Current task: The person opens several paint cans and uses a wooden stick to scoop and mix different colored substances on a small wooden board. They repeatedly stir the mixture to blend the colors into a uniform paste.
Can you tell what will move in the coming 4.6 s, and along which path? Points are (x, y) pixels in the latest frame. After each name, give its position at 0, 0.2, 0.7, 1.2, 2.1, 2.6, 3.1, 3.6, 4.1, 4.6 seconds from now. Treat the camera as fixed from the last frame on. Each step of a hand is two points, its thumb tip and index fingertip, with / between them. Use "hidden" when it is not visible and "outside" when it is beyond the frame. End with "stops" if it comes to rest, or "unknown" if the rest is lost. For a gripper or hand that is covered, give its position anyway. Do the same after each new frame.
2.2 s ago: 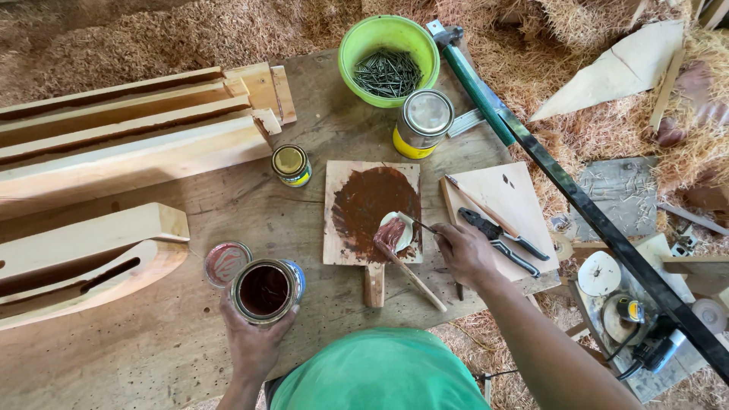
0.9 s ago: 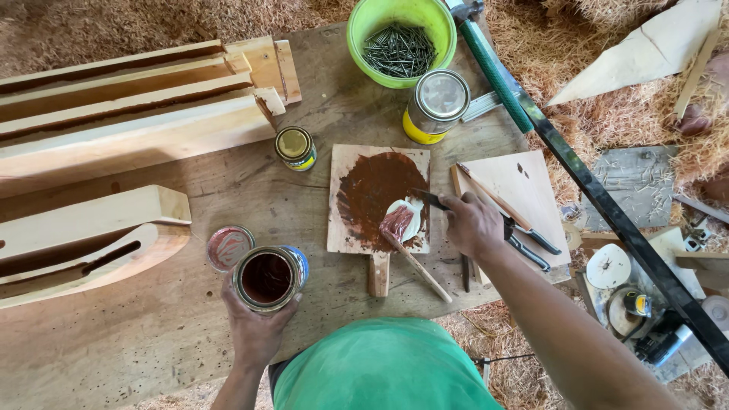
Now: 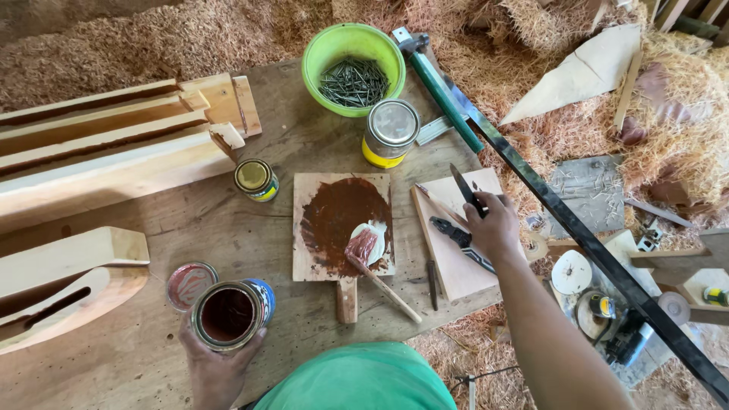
blue-labelled epoxy can: (232, 313) (235, 314) (235, 306) (229, 304) (229, 304) (236, 309) (222, 241) (219, 235) stops
round metal can lid: (190, 285) (190, 285) (190, 285) (190, 285) (203, 306) (236, 304) (216, 239) (211, 232) stops
dark-bladed knife: (466, 190) (455, 180) (456, 180) (463, 192) (478, 211) stops
wooden mixing board with handle: (343, 229) (343, 229) (343, 229) (343, 229) (343, 229) (343, 229) (343, 229) (343, 229) (326, 244) (319, 243)
wooden mixing stick: (385, 289) (385, 289) (385, 289) (385, 289) (385, 289) (388, 290) (380, 277) (388, 269) (381, 269) (380, 269)
left hand: (262, 332)/(193, 307) (262, 333)/(194, 307) (264, 329)/(198, 297) (214, 335)/(179, 303) (226, 330)/(155, 306) (260, 331)/(215, 298) (249, 256)/(192, 235) (370, 318)/(334, 279) (325, 321)/(301, 289) (319, 312)/(318, 305)
right hand: (467, 207)/(477, 196) (460, 192)/(468, 181) (458, 195)/(467, 182) (465, 203)/(474, 188) (420, 297)/(420, 284) (415, 300)/(413, 287) (393, 302)/(396, 278) (400, 281)/(404, 271) (403, 284)/(396, 265) (398, 283)/(391, 267)

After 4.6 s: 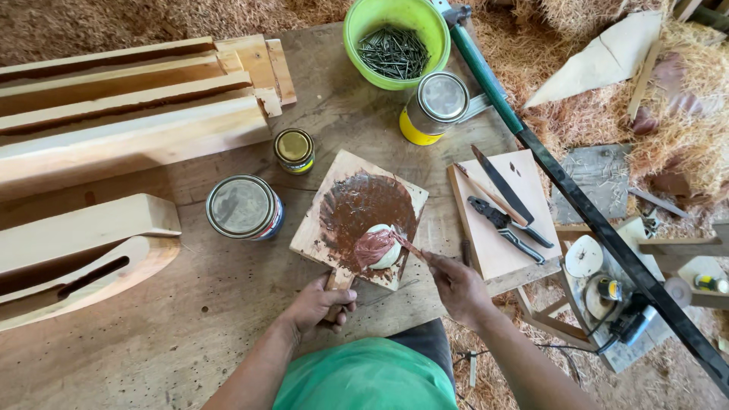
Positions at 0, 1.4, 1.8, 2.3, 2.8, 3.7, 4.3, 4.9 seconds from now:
wooden mixing board with handle: (360, 222) (360, 245) stops
wooden mixing stick: (416, 252) (400, 281) (417, 269) (406, 279) (406, 264) (409, 256) (405, 265) (403, 273)
left hand: (352, 293)/(347, 287) (357, 299)/(358, 306) (355, 298)/(355, 300) stops
right hand: (432, 266)/(424, 251) (416, 286)/(417, 278) (420, 281)/(422, 277) (421, 272)/(427, 270) (414, 266)/(426, 267) (422, 265)/(437, 268) (421, 272)/(426, 266) (414, 266)/(416, 269)

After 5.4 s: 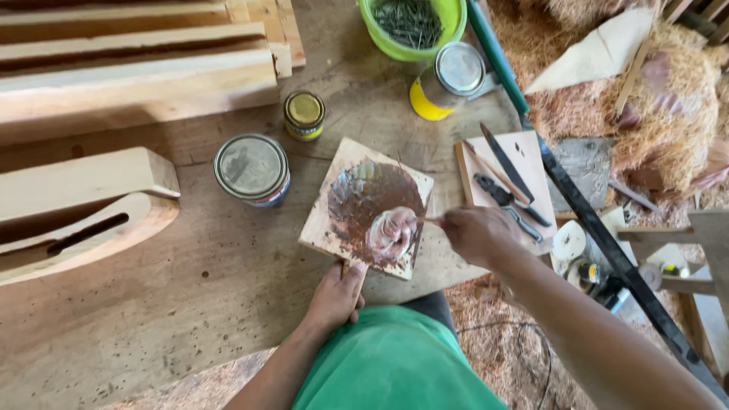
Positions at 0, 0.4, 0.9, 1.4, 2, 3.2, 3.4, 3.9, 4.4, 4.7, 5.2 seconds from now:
wooden mixing stick: (425, 220) (416, 246) (416, 217) (426, 224) (431, 219) (421, 213) (430, 232) (412, 253) (420, 212) (421, 207) (426, 233)

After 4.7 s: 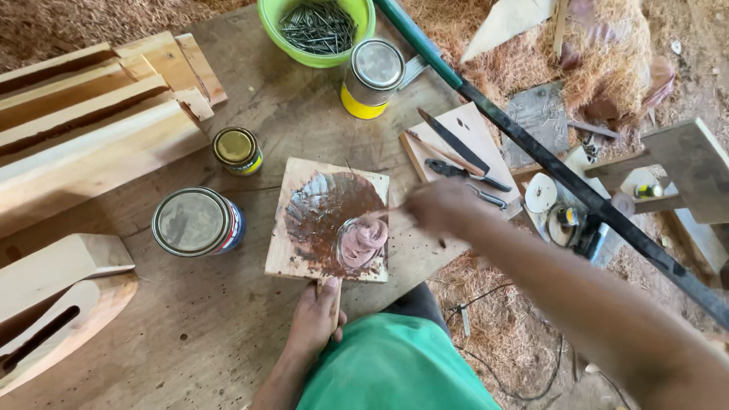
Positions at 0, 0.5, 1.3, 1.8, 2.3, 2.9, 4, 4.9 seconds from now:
wooden mixing stick: (387, 212) (399, 236) (384, 253) (386, 220) (403, 235) (400, 227) (384, 252) (397, 238)
right hand: (413, 230)/(418, 232) (404, 241)/(405, 240) (397, 239)/(398, 241) (408, 231)/(412, 235) (410, 236)/(412, 241) (408, 233)/(409, 238) (403, 236)/(406, 241) (406, 247)/(419, 244)

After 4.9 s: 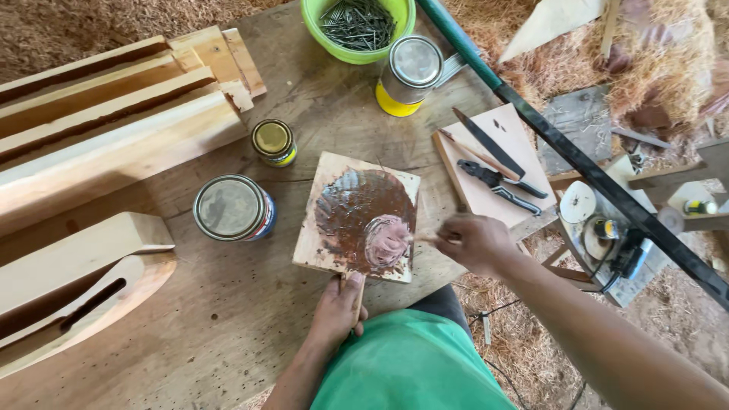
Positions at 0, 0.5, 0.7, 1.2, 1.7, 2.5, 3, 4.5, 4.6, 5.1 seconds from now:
wooden mixing board with handle: (358, 219) (358, 220) (357, 223) (357, 216) (357, 223) (359, 222) (365, 225) (372, 246) (373, 248) (374, 239)
wooden mixing stick: (423, 238) (414, 253) (425, 250) (418, 227) (434, 240) (423, 246) (422, 234) (428, 234) (427, 232) (430, 264)
left hand: (356, 275)/(361, 279) (356, 277)/(361, 282) (357, 277)/(355, 275) (353, 274)/(358, 283) (353, 277)/(356, 280) (354, 277)/(360, 288) (361, 279)/(365, 291) (390, 324)/(374, 303) (393, 324)/(376, 305) (397, 304)/(386, 296)
right hand: (432, 248)/(445, 245) (424, 254)/(433, 248) (428, 247)/(445, 248) (425, 241)/(436, 240) (432, 243)/(449, 242) (433, 247)/(446, 244) (440, 240)/(450, 253) (453, 240)/(442, 230) (452, 242)/(439, 227) (452, 277)/(440, 262)

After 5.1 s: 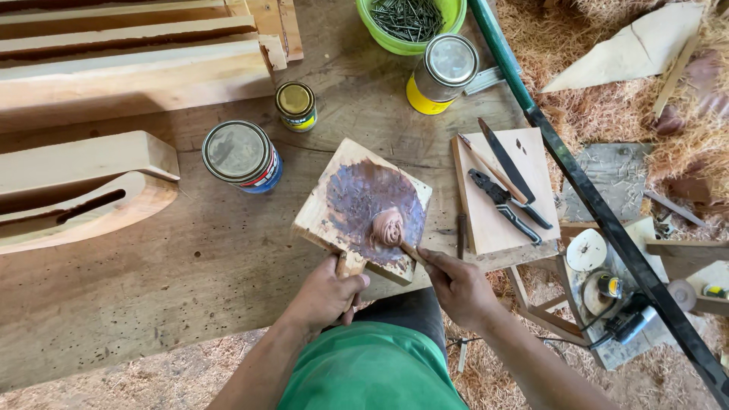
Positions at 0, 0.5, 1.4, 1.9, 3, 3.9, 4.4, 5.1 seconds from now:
wooden mixing stick: (411, 252) (420, 262) (407, 237) (404, 256) (381, 255) (502, 222) (514, 163) (460, 163)
left hand: (367, 276)/(361, 269) (364, 281)/(354, 267) (359, 275)/(350, 271) (350, 271)/(344, 264) (346, 276)/(327, 257) (318, 274)/(301, 252) (302, 298)/(276, 287) (454, 239)/(439, 225)
right hand: (429, 269)/(422, 254) (429, 284)/(431, 264) (421, 256)/(414, 241) (411, 280)/(406, 256) (400, 281)/(395, 262) (493, 240)/(494, 246) (499, 190)/(516, 188) (477, 211)/(483, 207)

